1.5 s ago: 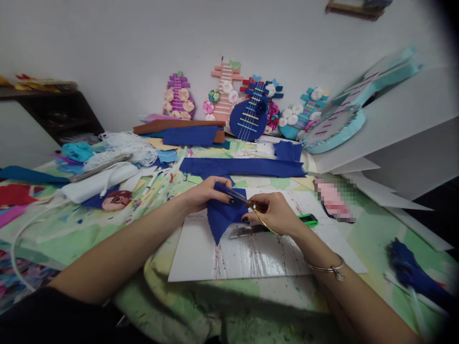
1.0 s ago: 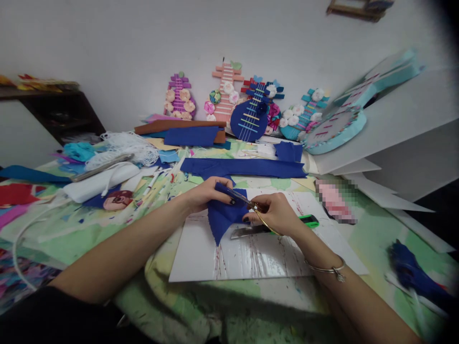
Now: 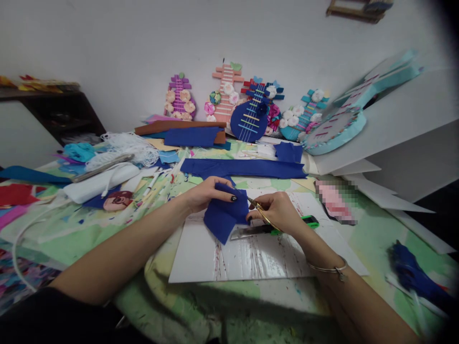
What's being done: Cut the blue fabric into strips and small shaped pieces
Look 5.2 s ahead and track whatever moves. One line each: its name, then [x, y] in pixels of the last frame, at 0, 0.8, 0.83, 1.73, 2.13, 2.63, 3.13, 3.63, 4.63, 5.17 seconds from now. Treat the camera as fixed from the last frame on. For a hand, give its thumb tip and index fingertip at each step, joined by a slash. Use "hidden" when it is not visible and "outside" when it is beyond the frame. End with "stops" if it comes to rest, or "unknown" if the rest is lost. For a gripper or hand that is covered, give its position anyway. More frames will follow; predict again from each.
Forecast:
small blue fabric piece: [225, 212] [227, 212] [226, 212] [229, 214] [228, 214] [227, 215] [227, 214] [227, 214] [228, 216] [234, 207]
left hand: [236, 199]/[232, 193] [238, 196]/[240, 195] [237, 195]/[240, 194] [239, 197]/[241, 197] [239, 198]/[241, 197] [238, 197]/[241, 197] [238, 197]/[241, 197] [238, 196]/[242, 197] [240, 198]/[239, 201] [236, 185]/[238, 190]

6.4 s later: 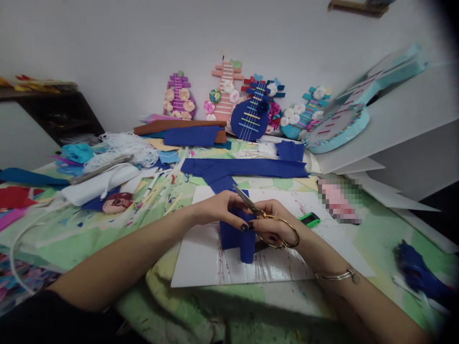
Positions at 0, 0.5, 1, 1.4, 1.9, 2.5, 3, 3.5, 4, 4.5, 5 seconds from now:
gold-handled scissors: [258, 212] [266, 201] [263, 202] [264, 202] [261, 207] stops
small blue fabric piece: [238, 234] [235, 208] [233, 215] [235, 205] stops
left hand: [247, 232]/[260, 214] [244, 203]/[244, 198] [246, 212]/[247, 209] [241, 195]/[242, 193] [239, 193]/[240, 191] [238, 191]/[237, 190] [238, 190]/[236, 189] stops
right hand: [250, 226]/[249, 224] [254, 209]/[255, 208] [252, 212]/[253, 213] [254, 209]/[255, 216] [254, 217]/[252, 224] [251, 217]/[256, 225] [251, 214]/[259, 225] [251, 214]/[256, 224] [251, 212]/[254, 223] [250, 213]/[257, 223] [251, 213]/[259, 222]

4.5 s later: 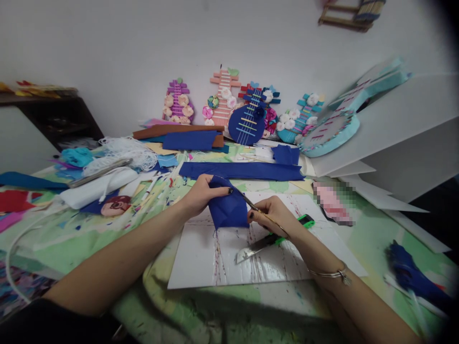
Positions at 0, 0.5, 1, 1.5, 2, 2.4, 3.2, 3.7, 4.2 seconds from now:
small blue fabric piece: [227, 204] [228, 205] [228, 210] [228, 210] [228, 209] [226, 216] stops
left hand: [233, 191]/[231, 191] [233, 191]/[231, 189] [237, 200]/[238, 196] [237, 201]/[238, 196] [237, 199]/[238, 197] [238, 200]/[238, 201] stops
right hand: [245, 215]/[253, 225] [246, 214]/[255, 224] [243, 220]/[256, 225] [243, 218]/[255, 226] [243, 216]/[256, 225] [246, 211]/[250, 214] [243, 217]/[259, 223] [241, 216]/[259, 224] [241, 219]/[264, 223]

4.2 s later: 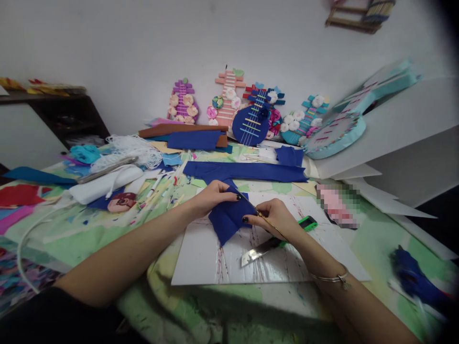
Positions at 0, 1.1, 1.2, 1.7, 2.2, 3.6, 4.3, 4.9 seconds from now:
gold-handled scissors: [259, 214] [259, 215] [259, 214] [259, 214] [258, 215] [267, 196] [267, 197] [261, 202]
small blue fabric piece: [230, 217] [229, 220] [229, 221] [229, 221] [229, 220] [233, 210] [236, 202] [232, 207]
left hand: [240, 199]/[241, 201] [239, 197]/[238, 198] [239, 198]/[239, 199] [238, 197]/[238, 199] [238, 198]/[238, 200] [210, 180]/[208, 172] [236, 182]/[233, 184] [243, 195]/[242, 196]
right hand: [244, 218]/[267, 223] [244, 219]/[262, 225] [244, 219]/[263, 225] [244, 218]/[266, 224] [243, 219]/[265, 226] [257, 194]/[257, 203] [256, 200]/[254, 195] [251, 207]/[252, 210]

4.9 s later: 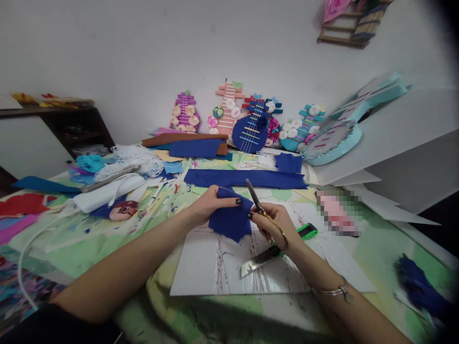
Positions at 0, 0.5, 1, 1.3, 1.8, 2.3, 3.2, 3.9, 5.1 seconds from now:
gold-handled scissors: [260, 209] [257, 217] [256, 218] [256, 218] [256, 219] [255, 218] [256, 219] [254, 222] [255, 223]
left hand: [242, 203]/[241, 204] [236, 205]/[237, 200] [235, 202]/[234, 199] [235, 201]/[230, 198] [234, 201]/[229, 198] [234, 202]/[229, 199] [235, 204]/[232, 200] [238, 212]/[241, 207] [239, 211]/[240, 207]
right hand: [250, 214]/[251, 218] [247, 229]/[250, 235] [247, 228]/[254, 236] [247, 228]/[253, 236] [247, 226]/[261, 236] [246, 227]/[263, 235] [246, 228]/[257, 235] [242, 230]/[258, 236] [241, 230]/[260, 235]

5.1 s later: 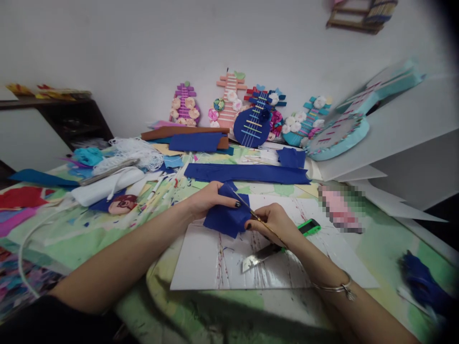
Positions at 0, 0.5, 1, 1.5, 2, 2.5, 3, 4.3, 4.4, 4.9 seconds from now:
gold-handled scissors: [257, 218] [257, 218] [256, 219] [259, 209] [260, 209] [264, 207] [262, 209] [260, 218] stops
left hand: [240, 206]/[242, 202] [243, 211]/[245, 206] [243, 213]/[247, 207] [245, 210]/[246, 207] [241, 195]/[242, 194] [240, 196]/[242, 195] [235, 187]/[234, 188] [241, 199]/[242, 198] stops
right hand: [243, 225]/[262, 231] [242, 225]/[259, 231] [242, 225]/[259, 231] [247, 218]/[253, 224] [249, 217]/[259, 224] [252, 213]/[259, 221] [252, 217]/[257, 227] [251, 224]/[258, 228] [252, 224]/[259, 229] [253, 222]/[262, 226]

